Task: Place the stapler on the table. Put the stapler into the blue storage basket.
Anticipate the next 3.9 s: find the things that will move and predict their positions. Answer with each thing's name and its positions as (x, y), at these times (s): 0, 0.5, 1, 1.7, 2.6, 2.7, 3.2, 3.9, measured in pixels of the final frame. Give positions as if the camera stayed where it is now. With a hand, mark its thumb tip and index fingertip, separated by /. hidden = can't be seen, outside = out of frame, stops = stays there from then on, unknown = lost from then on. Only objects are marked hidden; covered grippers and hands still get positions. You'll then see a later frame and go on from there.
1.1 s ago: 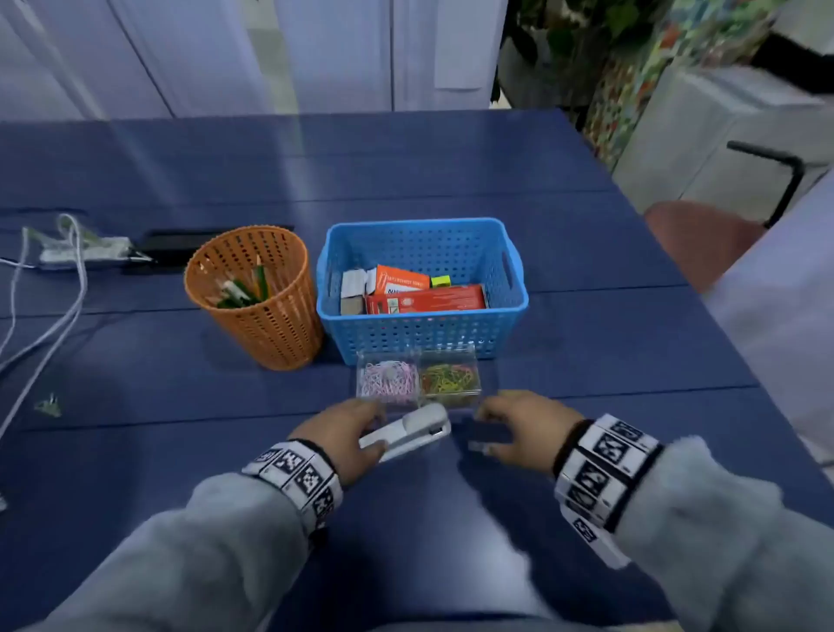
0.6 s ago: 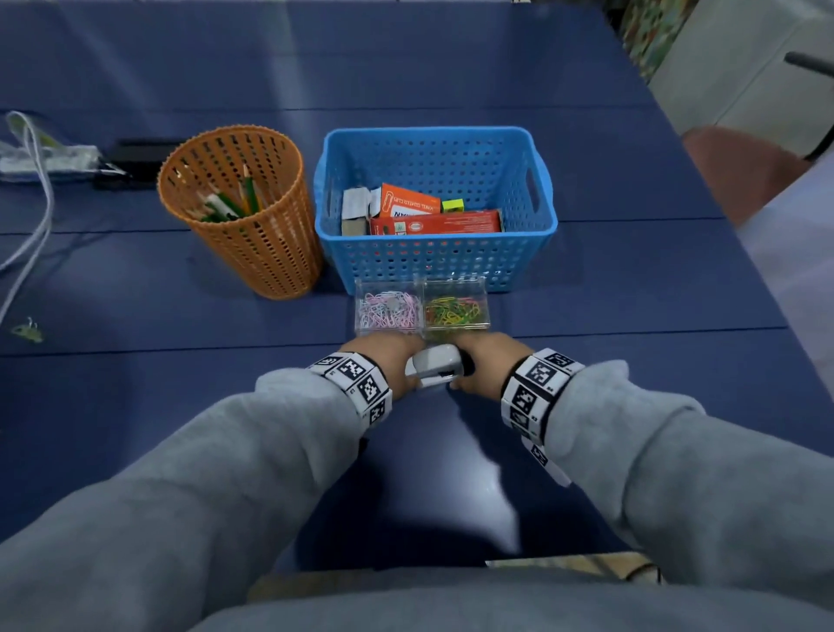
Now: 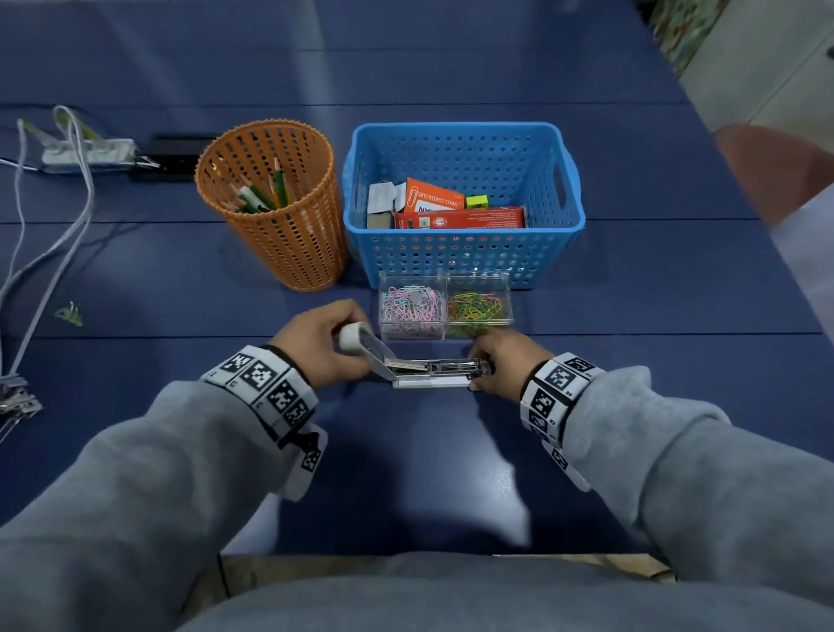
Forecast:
white stapler: (414, 371) (413, 372) (417, 372) (414, 375) (404, 373) (405, 371) (441, 361) (456, 375)
strip of metal staples: hidden hidden (518, 379) (459, 367) hidden hidden hidden hidden
left hand: (372, 365)/(369, 342) (360, 386)/(362, 354) (400, 381)/(404, 359) (398, 381)/(406, 359) (337, 388)/(332, 364) (336, 379)/(333, 355) (447, 370)/(445, 337) (433, 392)/(443, 362)
right hand: (469, 385)/(469, 359) (469, 384)/(468, 356) (526, 400)/(535, 373) (464, 371)/(462, 366) (468, 377)/(469, 365) (467, 377)/(470, 365) (463, 381)/(473, 365) (464, 370)/(476, 372)

